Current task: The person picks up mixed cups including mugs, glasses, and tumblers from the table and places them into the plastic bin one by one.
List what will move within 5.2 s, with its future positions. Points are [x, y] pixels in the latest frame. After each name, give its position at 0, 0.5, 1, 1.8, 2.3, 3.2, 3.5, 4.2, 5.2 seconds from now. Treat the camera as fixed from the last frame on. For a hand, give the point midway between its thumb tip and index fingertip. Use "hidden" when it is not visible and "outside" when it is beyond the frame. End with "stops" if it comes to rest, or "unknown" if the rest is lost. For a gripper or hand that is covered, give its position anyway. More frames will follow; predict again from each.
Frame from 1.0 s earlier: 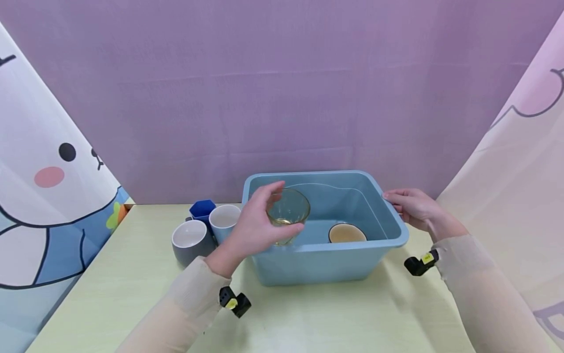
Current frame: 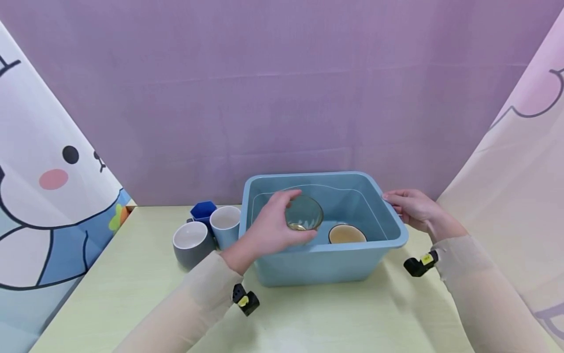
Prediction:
yellow transparent glass: [303, 218] [309, 220] [311, 221] [316, 224] [317, 227] [315, 232] [315, 233] [314, 236] [313, 237]
left hand: [308, 211] [312, 214] [315, 216] [320, 219] [320, 221] [316, 228] [315, 230] [311, 232] [309, 235]

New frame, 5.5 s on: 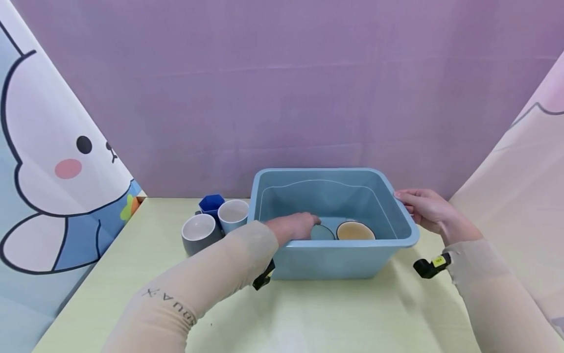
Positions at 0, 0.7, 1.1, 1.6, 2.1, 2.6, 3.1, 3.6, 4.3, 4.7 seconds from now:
left hand: [316, 232] [317, 232] [317, 228] [317, 225] [316, 224] [315, 222] [314, 220] [310, 217] [306, 211] [304, 206]

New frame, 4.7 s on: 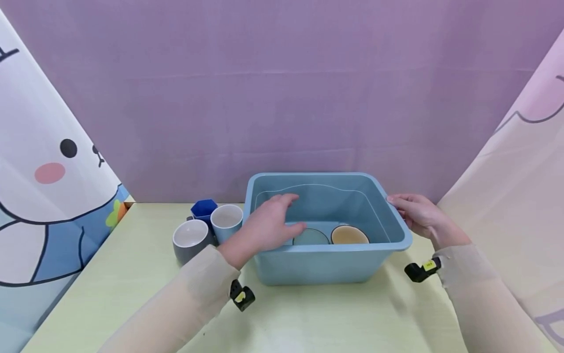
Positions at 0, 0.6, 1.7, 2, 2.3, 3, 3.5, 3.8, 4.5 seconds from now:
left hand: [301, 210] [297, 208] [289, 207] [285, 206] [282, 207] [276, 206] [270, 206] [265, 206] [256, 206]

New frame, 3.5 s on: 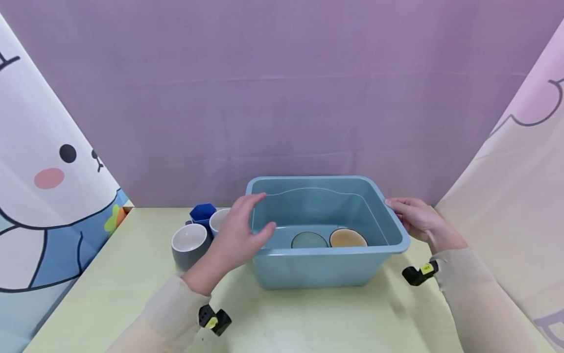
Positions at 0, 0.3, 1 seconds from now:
left hand: [268, 209] [264, 209] [254, 209]

